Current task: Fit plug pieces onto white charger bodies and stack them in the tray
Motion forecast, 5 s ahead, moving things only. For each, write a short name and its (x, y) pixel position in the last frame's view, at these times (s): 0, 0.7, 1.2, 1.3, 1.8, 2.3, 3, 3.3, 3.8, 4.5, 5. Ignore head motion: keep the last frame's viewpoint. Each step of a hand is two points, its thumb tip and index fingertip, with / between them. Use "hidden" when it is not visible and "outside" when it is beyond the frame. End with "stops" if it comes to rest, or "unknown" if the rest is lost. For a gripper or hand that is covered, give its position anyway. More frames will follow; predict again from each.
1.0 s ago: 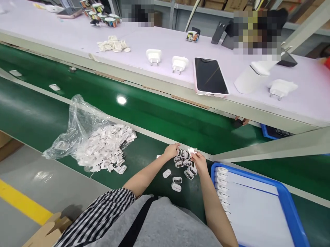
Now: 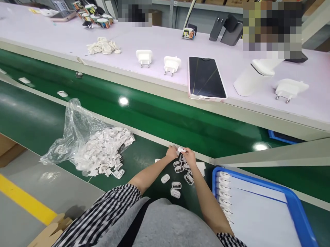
white charger body with plug: (161, 163) (161, 163) (161, 163) (161, 163) (161, 163) (161, 163) (161, 163) (161, 163) (161, 163) (160, 168) (182, 177)
white charger body with plug: (157, 161) (157, 161) (157, 161) (157, 161) (157, 161) (157, 161) (160, 174) (162, 175) (162, 175) (162, 173) (190, 190)
white charger body with plug: (165, 178) (165, 178) (165, 178) (165, 178) (165, 178) (165, 178) (165, 178) (165, 178) (165, 178) (165, 178) (191, 199)
white charger body with plug: (175, 193) (175, 193) (175, 193) (175, 193) (175, 193) (175, 193) (175, 193) (175, 193) (167, 192) (166, 185) (193, 209)
white charger body: (176, 152) (173, 152) (170, 154) (171, 154) (171, 153) (170, 153) (157, 162) (157, 164) (157, 164) (157, 163) (184, 174)
white plug piece: (181, 150) (180, 149) (170, 152) (171, 152) (171, 152) (170, 153) (157, 162) (157, 164) (157, 164) (157, 163) (184, 174)
left hand: (177, 157)/(175, 150) (171, 156)/(175, 148) (168, 155)/(170, 151) (168, 154)/(170, 152) (167, 155)/(168, 154) (162, 157)/(165, 151) (165, 194)/(154, 166) (168, 195)/(156, 171) (170, 200)/(159, 180) (167, 188)/(153, 168) unknown
right hand: (182, 151)/(181, 149) (181, 151)/(179, 149) (171, 153)/(169, 151) (171, 154)/(169, 150) (172, 154)/(170, 152) (172, 157)/(170, 154) (161, 165)/(155, 162) (174, 167)/(167, 162) (169, 198)/(166, 191) (160, 159)/(155, 159) (194, 173)/(188, 175)

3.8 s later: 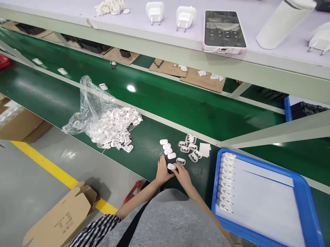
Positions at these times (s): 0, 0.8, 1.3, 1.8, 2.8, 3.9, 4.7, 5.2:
white charger body with plug: (167, 146) (166, 147) (186, 152) (258, 180) (240, 165) (240, 165) hidden hidden
white charger body with plug: (168, 151) (167, 149) (195, 159) (268, 191) (240, 170) (240, 170) hidden hidden
white charger body with plug: (172, 156) (171, 154) (195, 167) (265, 198) (239, 177) (239, 177) hidden hidden
white charger body with plug: (172, 166) (171, 160) (196, 175) (263, 204) (237, 182) (243, 181) hidden hidden
white charger body: (164, 142) (163, 141) (190, 147) (267, 174) (241, 159) (241, 159) hidden hidden
white plug piece: (164, 141) (163, 140) (190, 147) (266, 174) (241, 159) (241, 159) hidden hidden
bunch of open white charger bodies: (189, 148) (189, 148) (189, 148) (189, 148) (189, 148) (195, 144) (169, 154) (168, 156)
left hand: (174, 172)/(164, 154) (172, 163)/(159, 145) unknown
right hand: (173, 169)/(171, 164) (166, 136)/(162, 136) (200, 144)/(193, 146) (278, 177)/(268, 172) (242, 192)/(242, 176) (197, 146)/(197, 140) (171, 158)/(171, 149) unknown

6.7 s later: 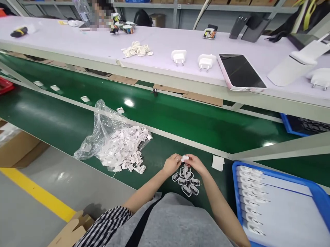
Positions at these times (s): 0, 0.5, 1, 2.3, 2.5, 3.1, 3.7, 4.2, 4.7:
white charger body: (181, 161) (181, 158) (182, 159) (196, 157) stops
white plug piece: (185, 158) (181, 157) (182, 158) (196, 156) stops
white plug piece: hidden hidden hidden (153, 138) (190, 167) (204, 165) (193, 161) (191, 161) (190, 161)
left hand: (179, 161)/(180, 157) (179, 159)/(181, 154) (180, 158)/(181, 155) (157, 140)/(156, 140) (189, 159)/(193, 167) unknown
right hand: (183, 159)/(183, 157) (183, 158)/(180, 156) (183, 158)/(180, 155) (198, 163)/(201, 155) (189, 169)/(188, 161) (205, 165)/(203, 165) (196, 164)/(194, 161) (192, 163)/(190, 158) (192, 164)/(190, 161)

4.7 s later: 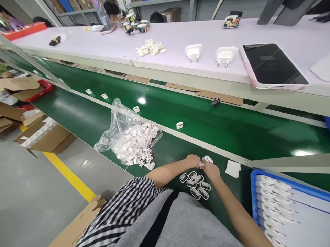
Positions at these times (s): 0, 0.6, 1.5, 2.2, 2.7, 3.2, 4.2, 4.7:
white charger body: (184, 178) (184, 178) (183, 172) (186, 164) (186, 164) (188, 163) stops
white plug piece: hidden hidden (197, 168) (186, 162) (186, 164) (188, 163) stops
white charger body: (179, 125) (179, 125) (179, 125) (179, 125) (179, 125) (179, 125) (216, 143) (194, 153)
right hand: (202, 168)/(201, 164) (212, 177)/(214, 172) (197, 170)/(197, 169) (189, 165)/(185, 163) (188, 166)/(187, 162) (189, 162)/(189, 162) (216, 147)/(216, 143) (196, 144)/(194, 144)

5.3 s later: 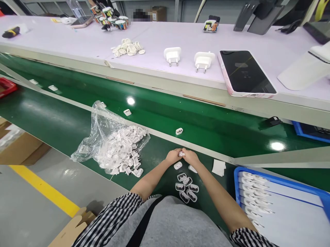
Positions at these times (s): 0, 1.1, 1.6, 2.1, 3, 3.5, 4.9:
white charger body: (181, 155) (183, 153) (194, 150) (197, 159) stops
white plug piece: (181, 154) (183, 153) (194, 149) (197, 158) stops
white charger body: (179, 131) (179, 131) (179, 131) (209, 140) (178, 151) stops
white plug piece: hidden hidden hidden hidden (145, 141) (178, 145) (179, 151)
left hand: (182, 156)/(183, 151) (181, 156)/(180, 154) (144, 146)/(143, 142) (136, 138)/(137, 135) (145, 140)/(145, 139) (168, 150)/(169, 145) (177, 154)/(178, 150)
right hand: (184, 155)/(182, 152) (185, 154)/(182, 154) (195, 151)/(194, 148) (213, 146)/(208, 136) (175, 150)/(174, 145) (176, 145)/(177, 144) (180, 152)/(177, 149)

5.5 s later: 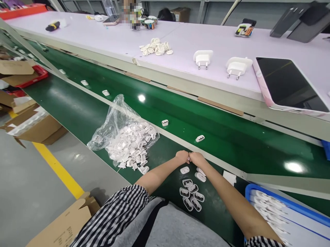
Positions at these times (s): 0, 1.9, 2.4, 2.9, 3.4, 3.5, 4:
white charger body: (200, 138) (227, 149) (189, 150) (189, 153) stops
white plug piece: hidden hidden (173, 146) (188, 151) (188, 150) (185, 150) (185, 152)
right hand: (191, 158)/(189, 158) (227, 153)/(222, 150) (185, 153)/(183, 148) (186, 147)/(185, 149) (186, 146)/(187, 147) (185, 147)/(186, 148) (188, 153)/(186, 152)

